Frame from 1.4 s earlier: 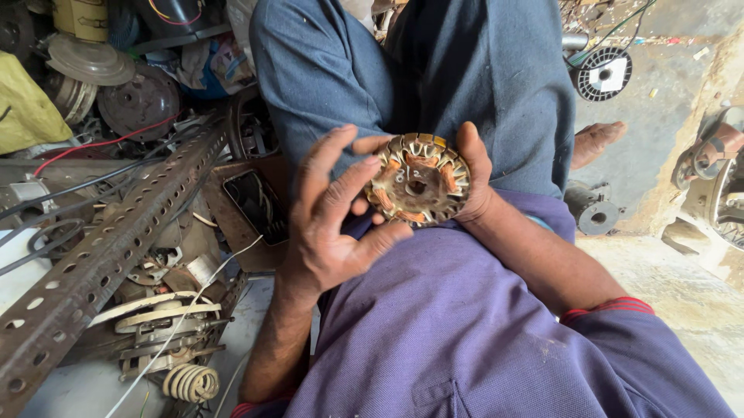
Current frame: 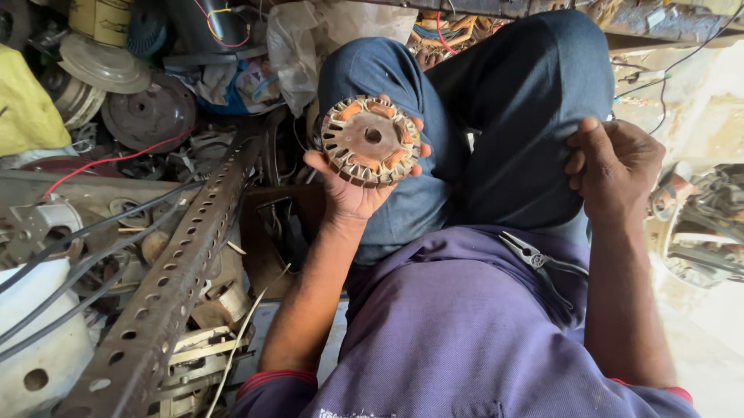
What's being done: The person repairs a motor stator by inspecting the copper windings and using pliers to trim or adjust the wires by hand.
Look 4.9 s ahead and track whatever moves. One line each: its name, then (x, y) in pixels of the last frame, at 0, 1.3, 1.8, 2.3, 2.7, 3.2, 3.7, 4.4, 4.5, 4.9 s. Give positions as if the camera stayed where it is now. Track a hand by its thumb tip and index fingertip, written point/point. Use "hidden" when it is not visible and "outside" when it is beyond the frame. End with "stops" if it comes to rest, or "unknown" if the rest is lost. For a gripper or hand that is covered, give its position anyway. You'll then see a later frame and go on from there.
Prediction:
round stator with copper windings: (371, 140) (413, 154) (405, 154) (382, 151) (319, 176) (340, 124) outside outside stops
left hand: (305, 158)/(388, 110) (382, 189)/(403, 101) (381, 189)/(402, 101) (352, 176)/(403, 105) (271, 176)/(375, 150) (306, 147)/(379, 104) outside outside (434, 42)/outside (378, 134)/(424, 100)
right hand: (589, 119)/(576, 145) (580, 112)/(570, 139) (574, 115)/(562, 140) (572, 121)/(557, 147) (576, 131)/(560, 155) (572, 150)/(556, 167) (580, 150)/(565, 170) (595, 148)/(577, 172) (599, 147)/(580, 170) (574, 204)/(567, 204)

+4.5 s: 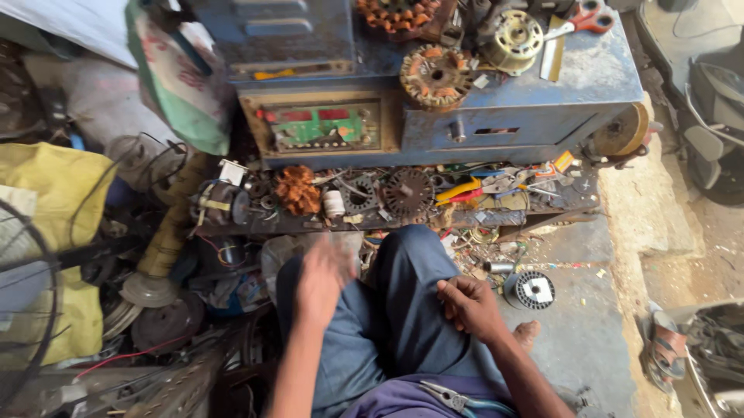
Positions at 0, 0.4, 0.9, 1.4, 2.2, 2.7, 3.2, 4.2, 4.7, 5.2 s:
pliers with teal handles: (464, 403) (464, 403) (443, 410) (532, 309) (564, 101) (541, 104) hidden hidden hidden hidden
left hand: (309, 251)/(329, 229) (295, 303)/(325, 280) (292, 295)/(326, 276) (289, 291)/(327, 271) (281, 288)/(326, 270) (278, 286)/(322, 267) (271, 279)/(313, 262) outside/(204, 399) outside outside/(186, 417)
right hand: (441, 284)/(443, 301) (440, 324)/(443, 327) outside/(471, 417) (558, 354)/(516, 312) (550, 117)/(570, 103) (525, 132)/(563, 98) (366, 362)/(358, 370) (347, 341)/(334, 330) (340, 343)/(328, 331) (338, 339)/(325, 327)

